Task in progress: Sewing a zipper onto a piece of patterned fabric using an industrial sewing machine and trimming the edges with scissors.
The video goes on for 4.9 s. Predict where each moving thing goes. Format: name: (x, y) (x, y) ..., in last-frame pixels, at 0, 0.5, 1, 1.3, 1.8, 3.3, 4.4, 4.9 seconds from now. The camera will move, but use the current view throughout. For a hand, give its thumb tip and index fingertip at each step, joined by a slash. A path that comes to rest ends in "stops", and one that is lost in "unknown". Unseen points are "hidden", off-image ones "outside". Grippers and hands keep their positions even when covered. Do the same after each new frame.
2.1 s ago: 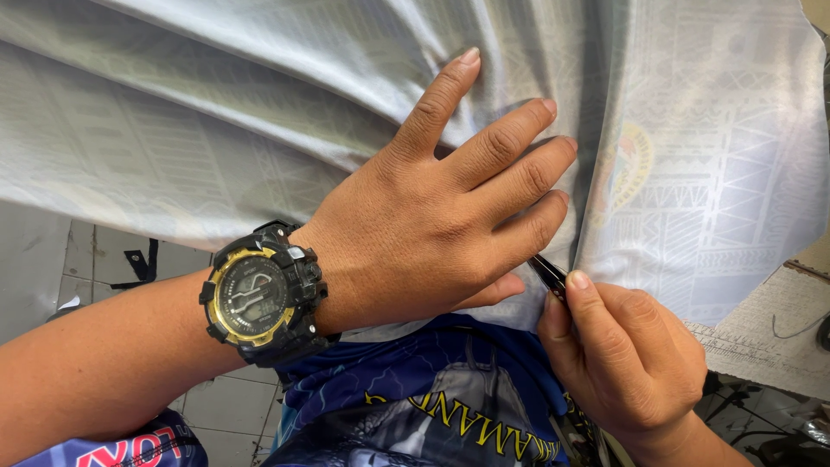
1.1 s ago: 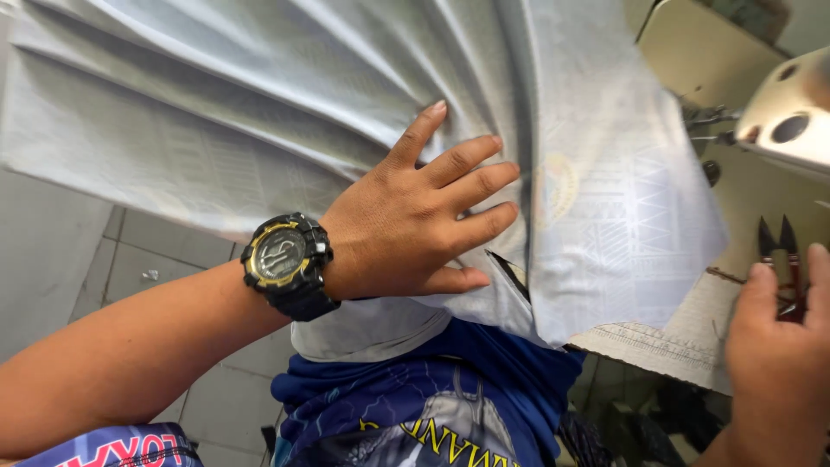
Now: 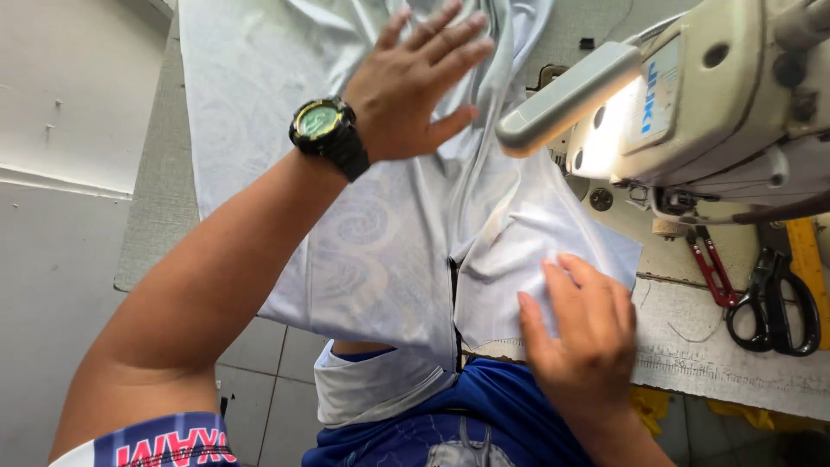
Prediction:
pale patterned fabric garment with black zipper: (402, 175) (370, 163) (367, 160) (375, 155) (400, 183) (411, 177) (413, 175) (420, 178)
left hand: (480, 116)/(493, 47) (369, 192)/(356, 147) (396, 200)/(388, 169) (398, 192)/(400, 173) (458, 315)/(441, 268) (481, 314)/(471, 308) (469, 274)/(461, 289) (485, 304)/(478, 306)
right hand: (521, 291)/(543, 260) (473, 171)/(468, 159) (486, 262)/(469, 247) (470, 252)/(464, 243) (490, 298)/(527, 294) (523, 290)/(529, 276) (525, 291)/(535, 290) (534, 301)/(541, 297)

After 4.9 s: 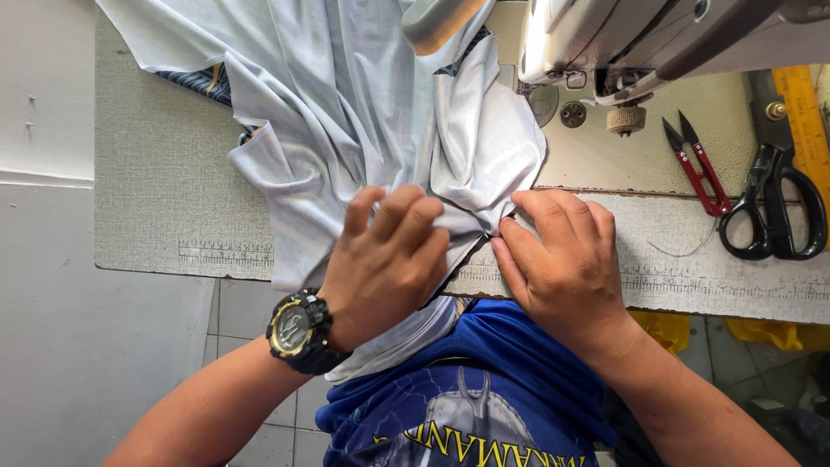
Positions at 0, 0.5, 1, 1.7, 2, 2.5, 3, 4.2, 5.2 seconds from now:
pale patterned fabric garment with black zipper: (357, 117) (360, 121) (367, 105) (347, 123) (345, 123) (344, 123) (343, 125) (339, 136) (343, 133)
left hand: (443, 242)/(436, 245) (470, 259)/(455, 218) (471, 204)/(484, 188) (473, 228)/(479, 220) (481, 230)/(476, 216) (476, 217)/(469, 220) (483, 237)/(473, 221) (462, 225)/(469, 225) (463, 224)/(472, 225)

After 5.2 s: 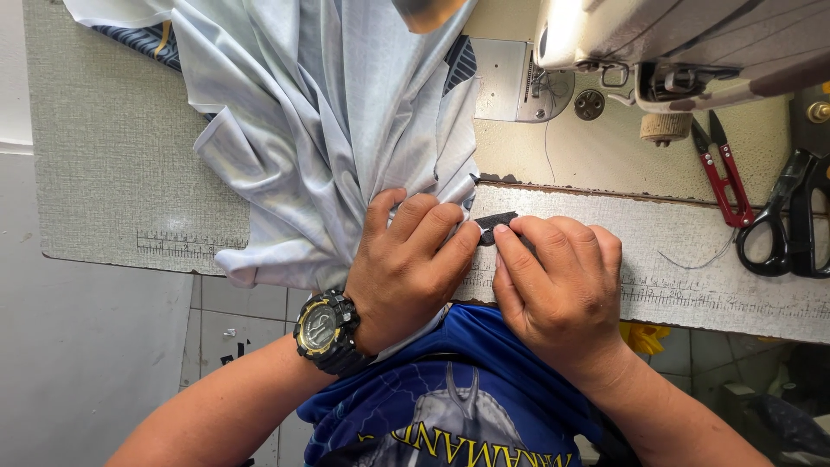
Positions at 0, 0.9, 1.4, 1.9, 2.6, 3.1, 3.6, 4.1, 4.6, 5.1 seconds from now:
pale patterned fabric garment with black zipper: (324, 117) (328, 55) (323, 29) (318, 30) (327, 27) (329, 21) (328, 26) (327, 32) stops
left hand: (460, 230)/(470, 231) (486, 170)/(481, 169) (493, 127)/(479, 136) (487, 127)/(464, 142) (513, 101)/(484, 113) (522, 87)/(491, 99) (523, 75)/(488, 90) stops
right hand: (503, 252)/(499, 230) (510, 216)/(509, 187) (543, 107)/(565, 91) (627, 72)/(612, 41) (536, 144)/(532, 119) (548, 137)/(540, 109) (554, 129)/(546, 98) (557, 126)/(546, 92) (560, 125)/(546, 89) (558, 120)/(543, 86)

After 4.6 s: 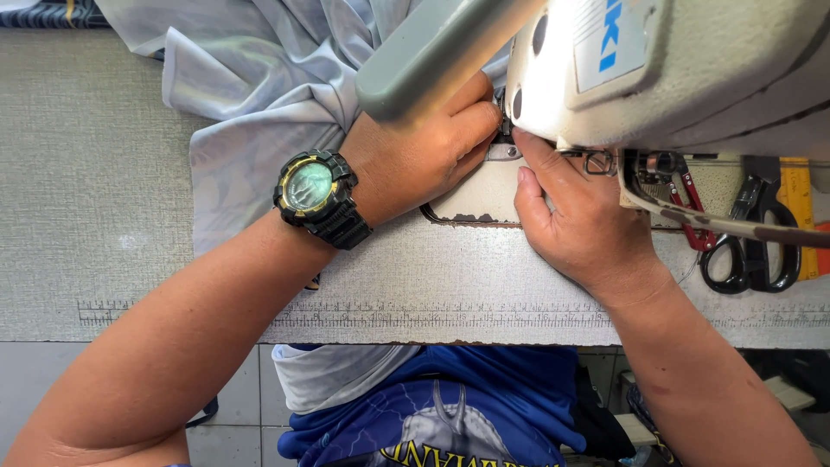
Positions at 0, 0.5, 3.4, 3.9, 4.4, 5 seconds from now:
pale patterned fabric garment with black zipper: (279, 78) (274, 76) (280, 21) (207, 37) (19, 108) (61, 202)
red thread snips: (690, 200) (690, 200) (690, 200) (690, 200) (676, 197) (409, 289)
left hand: (496, 116)/(463, 131) (490, 116)/(462, 128) (483, 110)/(482, 85) (392, 31)/(405, 17) (243, 153)/(236, 164) (260, 269)/(250, 271)

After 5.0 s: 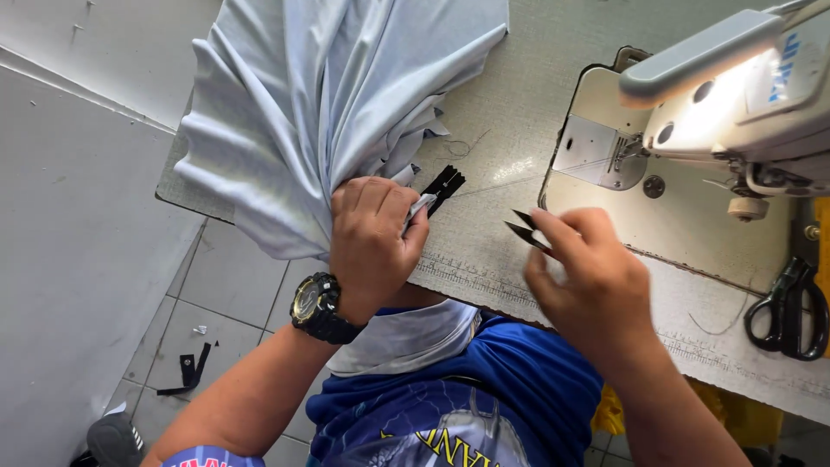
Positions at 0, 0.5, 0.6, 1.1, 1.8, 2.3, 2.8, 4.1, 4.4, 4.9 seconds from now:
pale patterned fabric garment with black zipper: (324, 110) (324, 113) (328, 112) (387, 137) (390, 144) (389, 148) (391, 138) (387, 102) (381, 114) (382, 126)
red thread snips: (547, 243) (455, 202) (486, 207) (544, 250) (531, 260) (526, 249) hidden outside stops
large black scissors: (791, 298) (791, 298) (791, 298) (791, 298) (791, 298) (791, 298) (791, 298) (786, 357) (597, 415) (557, 395)
left hand: (420, 206)/(416, 204) (420, 202)/(414, 201) (432, 214)/(426, 214) (482, 270)/(460, 272) (484, 273)/(462, 269) (482, 270)/(462, 267) (498, 260)/(483, 255) (501, 260)/(484, 257) (502, 263)/(484, 258) (494, 260)/(484, 257)
right hand: (536, 249)/(536, 213) (465, 208)/(461, 196) (495, 216)/(496, 201) (547, 245)/(543, 235) (541, 259)/(528, 256) (540, 253)/(535, 248) unknown

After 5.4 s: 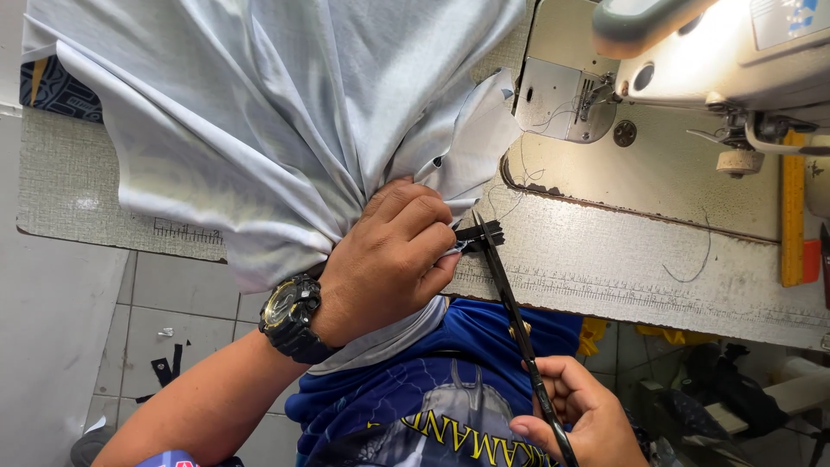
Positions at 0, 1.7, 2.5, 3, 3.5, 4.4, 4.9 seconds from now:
pale patterned fabric garment with black zipper: (292, 110) (370, 106) (337, 71) (341, 65) stops
large black scissors: (524, 344) (827, 282) stops
left hand: (458, 244)/(442, 248) (393, 45)/outside (382, 50)/outside (386, 54)/outside (384, 57)/outside stops

